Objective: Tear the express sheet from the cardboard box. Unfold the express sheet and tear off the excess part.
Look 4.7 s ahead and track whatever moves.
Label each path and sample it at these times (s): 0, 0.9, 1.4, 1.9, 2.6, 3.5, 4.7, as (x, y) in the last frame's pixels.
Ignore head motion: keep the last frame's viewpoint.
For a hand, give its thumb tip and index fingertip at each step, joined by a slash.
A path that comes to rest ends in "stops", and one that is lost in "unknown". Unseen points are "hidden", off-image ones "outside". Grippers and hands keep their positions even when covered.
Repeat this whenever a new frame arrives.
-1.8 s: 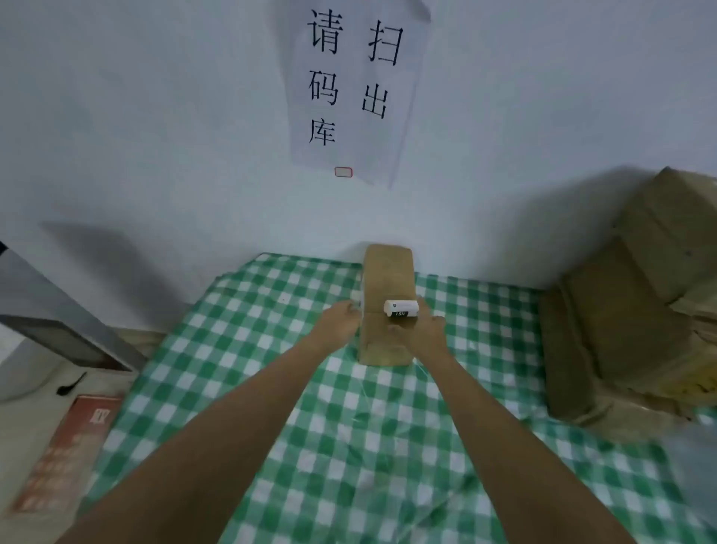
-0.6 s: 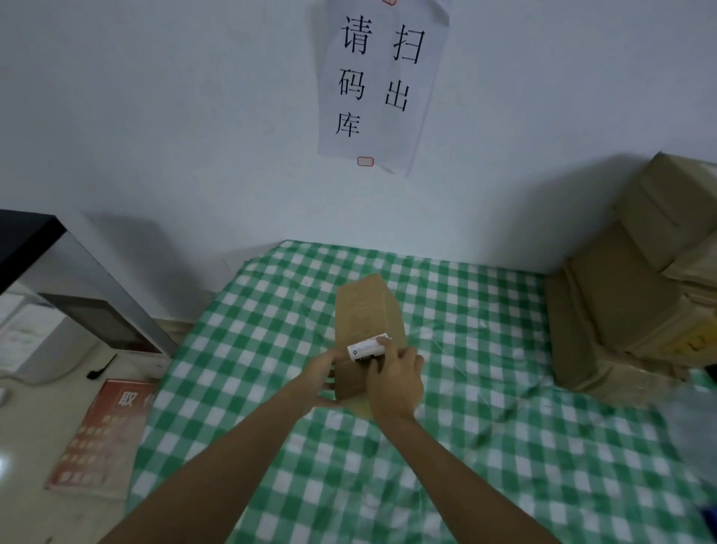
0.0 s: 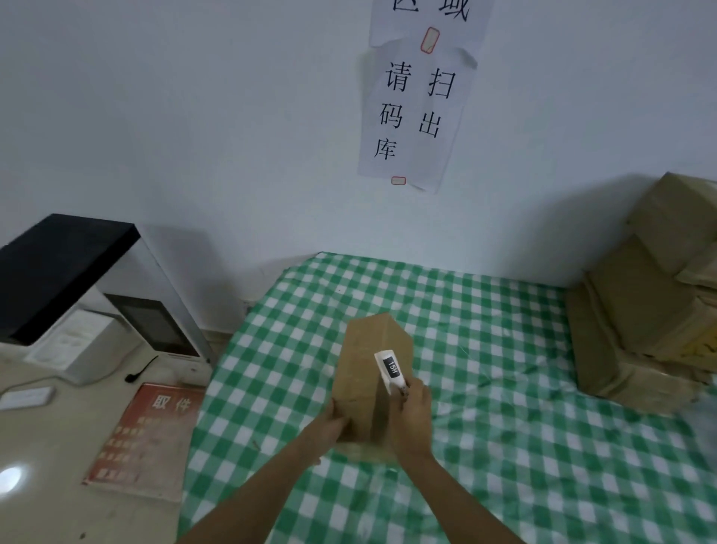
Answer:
long brown cardboard box: (371, 384) (360, 408) (340, 487) (341, 493) (339, 505) stops
white printed express sheet: (390, 370) (388, 405) (391, 482) (396, 484) (372, 354) (364, 357) (371, 371)
left hand: (355, 407)/(335, 400) (347, 442)/(340, 441) outside/(307, 529) (321, 523)/(301, 527) (388, 366)/(365, 350) (364, 362)/(347, 360) (340, 351)/(339, 341)
right hand: (395, 385)/(399, 386) (392, 420)/(389, 428) (386, 500)/(383, 509) (395, 500)/(393, 510) (367, 379)/(360, 382) (349, 376)/(359, 328) (399, 352)/(402, 356)

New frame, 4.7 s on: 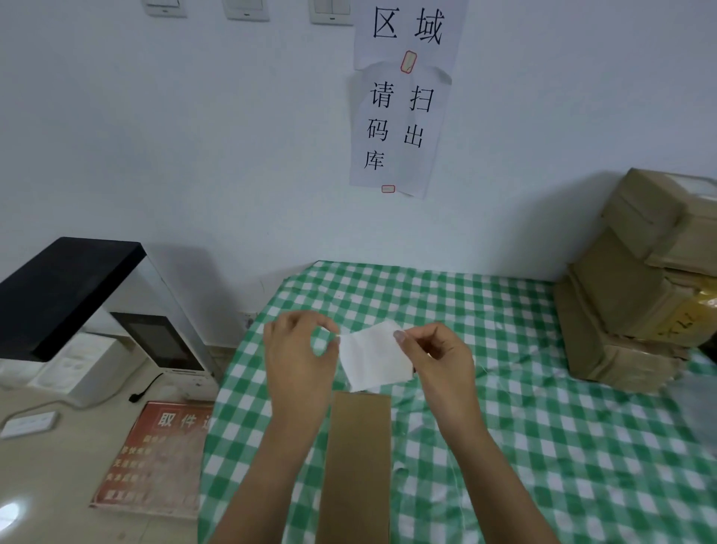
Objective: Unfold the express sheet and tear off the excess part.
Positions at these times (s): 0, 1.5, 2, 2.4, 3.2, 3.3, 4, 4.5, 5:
white printed express sheet: (374, 356) (378, 346) (371, 348) (366, 346) (362, 358) (361, 355) (364, 350) (365, 358) (372, 377)
left hand: (345, 340)/(344, 330) (361, 321)/(382, 321) (355, 323)/(376, 331) (356, 328)/(374, 333) (358, 332)/(365, 337) (361, 333)/(364, 336) (356, 345)/(351, 350) (356, 355)/(347, 369) (357, 385)/(346, 382)
right hand: (398, 337)/(401, 341) (376, 326)/(365, 314) (368, 331)/(360, 321) (370, 333)/(362, 323) (371, 342)/(364, 338) (373, 343)/(366, 340) (365, 347)/(365, 335) (377, 343)/(377, 347) (389, 361)/(386, 371)

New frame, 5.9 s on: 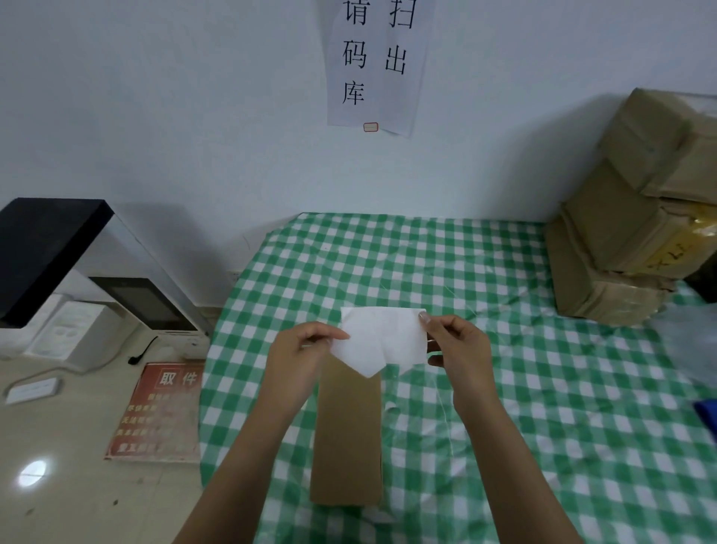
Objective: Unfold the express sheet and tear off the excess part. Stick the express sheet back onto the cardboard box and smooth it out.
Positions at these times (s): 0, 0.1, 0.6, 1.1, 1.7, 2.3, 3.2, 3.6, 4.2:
white printed express sheet: (398, 337) (400, 338) (412, 338) (456, 343) (514, 344) (501, 349) (427, 360) (387, 373) (361, 388)
white backing paper: (358, 350) (359, 350) (352, 348) (377, 345) (411, 372) (457, 443) (469, 435) (474, 432) (474, 432)
left hand: (326, 341)/(347, 336) (322, 342)/(343, 335) (313, 346)/(333, 338) (329, 344)/(345, 337) (371, 362)/(389, 354) (448, 419)/(460, 424) (391, 358)/(401, 342) (372, 349)/(369, 353) (346, 366)/(355, 359)
right hand: (426, 316)/(422, 326) (429, 319)/(426, 325) (452, 322)/(449, 327) (507, 330)/(505, 336) (567, 340)/(562, 345) (524, 345)/(520, 348) (439, 371)/(430, 360) (391, 375)/(384, 369) (360, 390)/(350, 387)

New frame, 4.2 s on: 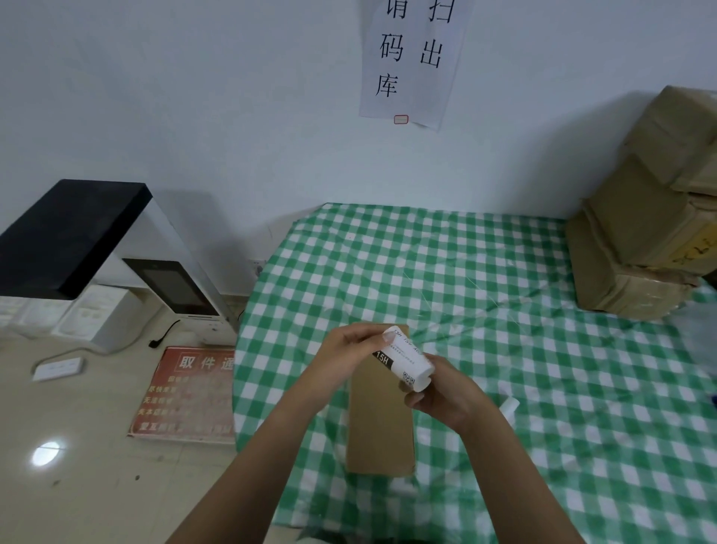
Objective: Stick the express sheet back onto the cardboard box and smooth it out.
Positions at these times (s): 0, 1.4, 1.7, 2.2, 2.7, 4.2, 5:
white printed express sheet: (403, 359) (385, 351) (387, 363) (385, 369) (382, 375) (382, 389) (381, 390)
left hand: (392, 337)/(399, 332) (378, 346)/(379, 320) (378, 362)/(379, 330) (377, 386)/(363, 339) (367, 395)/(371, 361) (368, 400)/(368, 361) (366, 397)/(365, 358)
right hand: (400, 363)/(391, 359) (398, 344)/(393, 331) (387, 364)/(401, 334) (382, 387)/(394, 346) (383, 376)/(392, 344) (384, 380)/(401, 350) (384, 379)/(408, 347)

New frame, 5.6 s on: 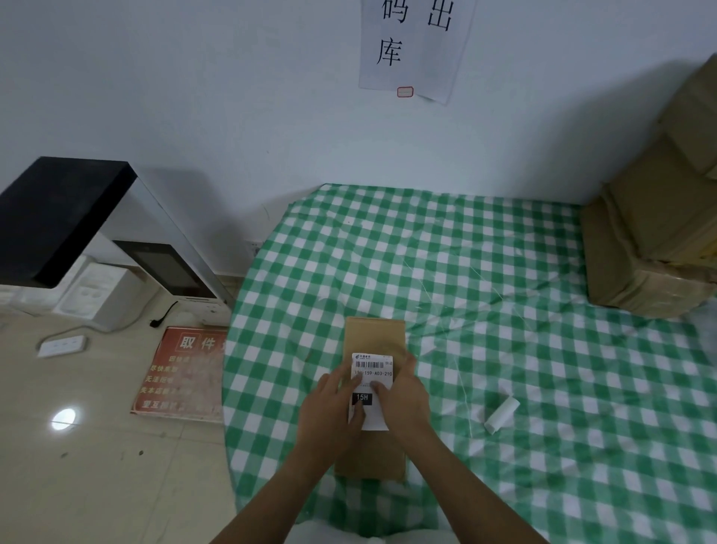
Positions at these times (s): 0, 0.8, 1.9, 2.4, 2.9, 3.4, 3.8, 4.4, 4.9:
left hand: (360, 400)/(361, 374) (370, 416)/(361, 398) (376, 413)/(368, 405) (378, 434)/(372, 413) (390, 423)/(382, 407) (380, 430)/(380, 410) (375, 404)/(375, 403) (377, 393)/(375, 390) (381, 383)/(374, 383)
right hand: (375, 380)/(402, 353) (376, 381)/(405, 375) (386, 376)/(408, 391) (387, 375)/(404, 395) (395, 378)/(402, 401) (392, 378)/(398, 404) (391, 379)/(398, 407) (390, 381)/(403, 384) (390, 381)/(402, 385)

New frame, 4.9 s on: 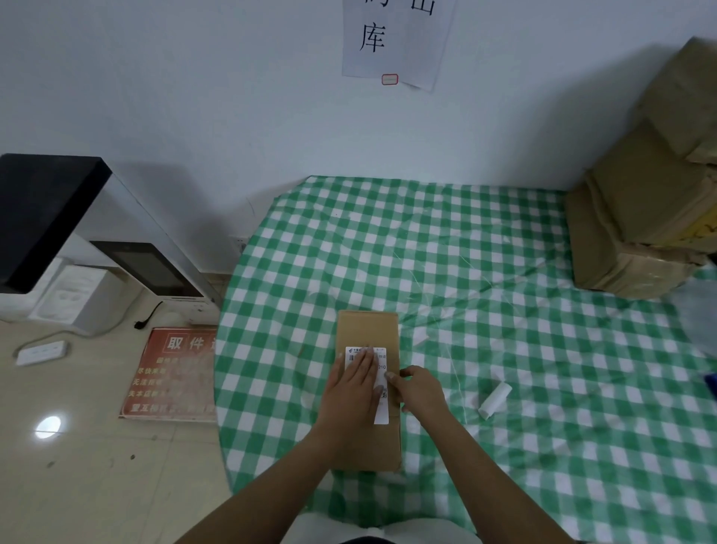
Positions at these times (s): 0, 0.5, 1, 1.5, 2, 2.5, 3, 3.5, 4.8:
left hand: (377, 376)/(369, 376) (377, 380)/(371, 378) (375, 399)/(370, 385) (373, 403)/(367, 388) (368, 412)/(365, 400) (369, 427)/(366, 407) (368, 455)/(365, 426) (369, 462)/(366, 436) (360, 448)/(348, 409)
right hand: (385, 372)/(397, 376) (384, 374)/(398, 375) (385, 373)/(397, 376) (385, 373)/(394, 386) (385, 373)/(393, 382) (385, 373)/(396, 377) (384, 373)/(396, 376) (385, 373)/(396, 377) (370, 397)/(398, 389)

